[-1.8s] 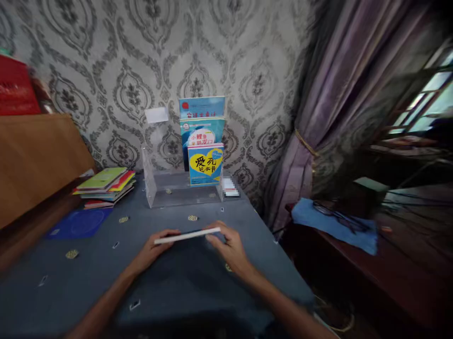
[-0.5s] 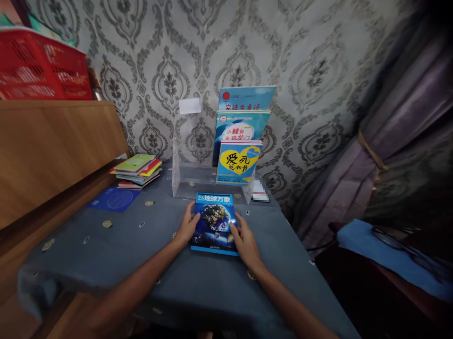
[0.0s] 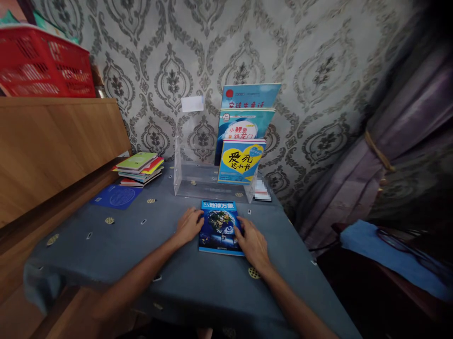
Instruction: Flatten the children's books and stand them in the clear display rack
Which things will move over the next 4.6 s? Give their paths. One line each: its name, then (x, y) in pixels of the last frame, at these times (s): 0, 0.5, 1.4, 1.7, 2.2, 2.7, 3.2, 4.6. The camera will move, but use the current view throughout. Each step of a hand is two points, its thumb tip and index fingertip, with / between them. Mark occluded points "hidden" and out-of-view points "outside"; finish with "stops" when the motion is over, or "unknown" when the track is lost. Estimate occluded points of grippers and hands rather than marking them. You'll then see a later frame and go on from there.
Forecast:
left hand: (202, 218)/(205, 214) (207, 213)/(210, 206) (207, 214)/(209, 205) (207, 213)/(209, 205) (207, 213)/(208, 205) (207, 213)/(210, 208) (206, 225)/(210, 218) (224, 216)/(234, 213)
right hand: (236, 226)/(236, 218) (221, 224)/(215, 218) (220, 215)/(222, 205) (227, 215)/(229, 206) (227, 215)/(229, 206) (227, 215)/(229, 206) (227, 215)/(229, 206) (234, 207)/(233, 199)

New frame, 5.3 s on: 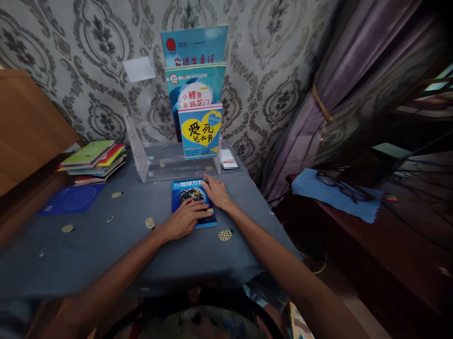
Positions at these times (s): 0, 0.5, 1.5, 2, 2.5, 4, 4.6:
left hand: (195, 217)/(213, 215) (194, 225)/(211, 223) (172, 192)/(178, 186) (173, 192)/(178, 186) (173, 192)/(178, 186) (172, 193)/(178, 186) (192, 206)/(189, 199)
right hand: (202, 182)/(202, 176) (201, 184)/(200, 178) (179, 212)/(172, 207) (198, 186)/(195, 179) (205, 203)/(201, 194) (120, 304)/(99, 307) (202, 184)/(199, 178)

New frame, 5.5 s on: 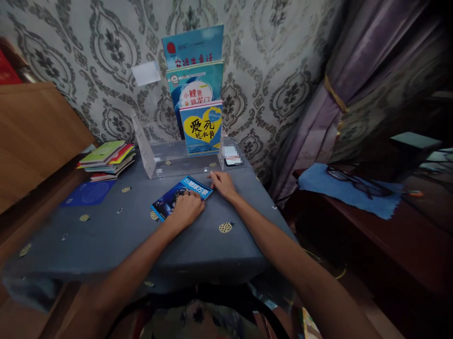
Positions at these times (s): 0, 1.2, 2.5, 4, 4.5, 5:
blue book with Earth cover: (182, 199) (182, 202) (186, 202) stops
left hand: (203, 200)/(196, 198) (173, 221)/(177, 207) (190, 216)/(189, 213) (177, 185)/(178, 180) stops
right hand: (209, 171)/(205, 177) (207, 174)/(204, 182) (206, 177)/(205, 183) (202, 195)/(199, 187) (201, 201)/(199, 193) (202, 198)/(204, 182)

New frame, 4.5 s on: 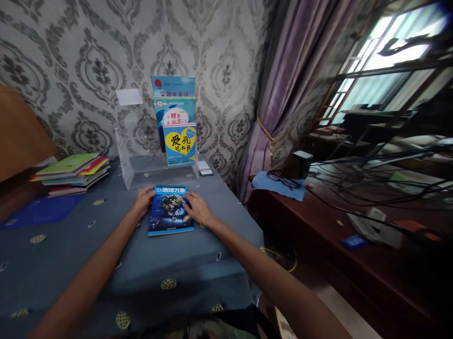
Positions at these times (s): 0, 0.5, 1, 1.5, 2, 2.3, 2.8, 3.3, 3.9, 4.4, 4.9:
blue book with Earth cover: (171, 209) (172, 206) (181, 199) (181, 194) (182, 194) (183, 193) (183, 193) (177, 191) (166, 202) stops
left hand: (159, 192)/(158, 187) (159, 190)/(158, 186) (162, 184)/(166, 187) (169, 194)/(173, 189) (169, 193)/(173, 188) (168, 191)/(172, 190) (168, 191)/(172, 190) (163, 184)/(167, 186) (161, 185)/(164, 188) (186, 208)/(182, 199) (183, 202)/(183, 204)
right hand: (183, 204)/(180, 197) (183, 201)/(185, 187) (190, 189)/(190, 188) (193, 186)/(194, 185) (195, 186)/(195, 186) (196, 185)/(194, 185) (195, 185)/(193, 185) (190, 185)/(191, 186) (186, 186)/(186, 185) (184, 193)/(183, 193) (185, 188)/(184, 195)

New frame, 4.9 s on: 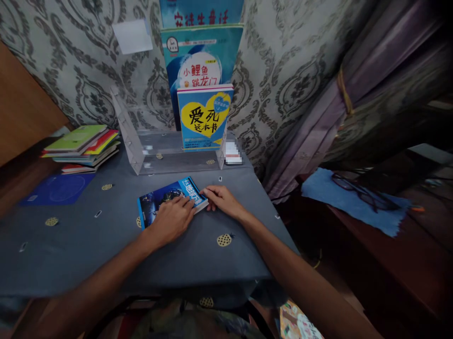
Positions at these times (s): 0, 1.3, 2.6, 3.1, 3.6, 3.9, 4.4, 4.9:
blue book with Earth cover: (172, 202) (181, 178) (191, 191) (190, 186) (186, 191) (191, 202) (200, 172) (199, 145)
left hand: (197, 209)/(197, 208) (155, 150)/(163, 162) (182, 202)/(175, 186) (180, 195)/(173, 181) (178, 193)/(170, 178) (177, 190)/(169, 177) (186, 168)/(182, 154) (186, 151)/(182, 145)
right hand: (200, 191)/(199, 197) (200, 174)/(195, 175) (203, 198)/(203, 193) (201, 197)/(201, 188) (204, 196)/(202, 191) (206, 193)/(202, 185) (215, 169)/(210, 161) (220, 150)/(218, 148)

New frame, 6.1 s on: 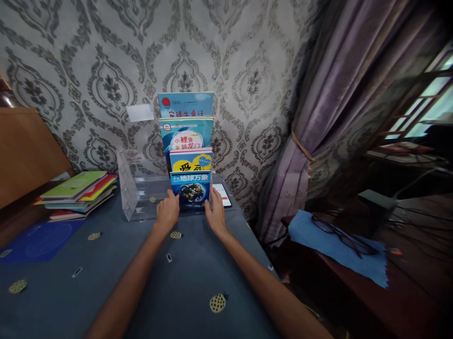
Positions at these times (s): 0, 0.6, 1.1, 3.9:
thin dark blue booklet: (38, 241) (38, 241) (38, 241) (61, 253)
left hand: (177, 196)/(172, 197) (179, 197)/(174, 198) (179, 196)/(174, 198) (78, 259)/(87, 258)
right hand: (207, 200)/(208, 187) (208, 203)/(211, 187) (208, 203)/(211, 188) (198, 217)/(191, 212)

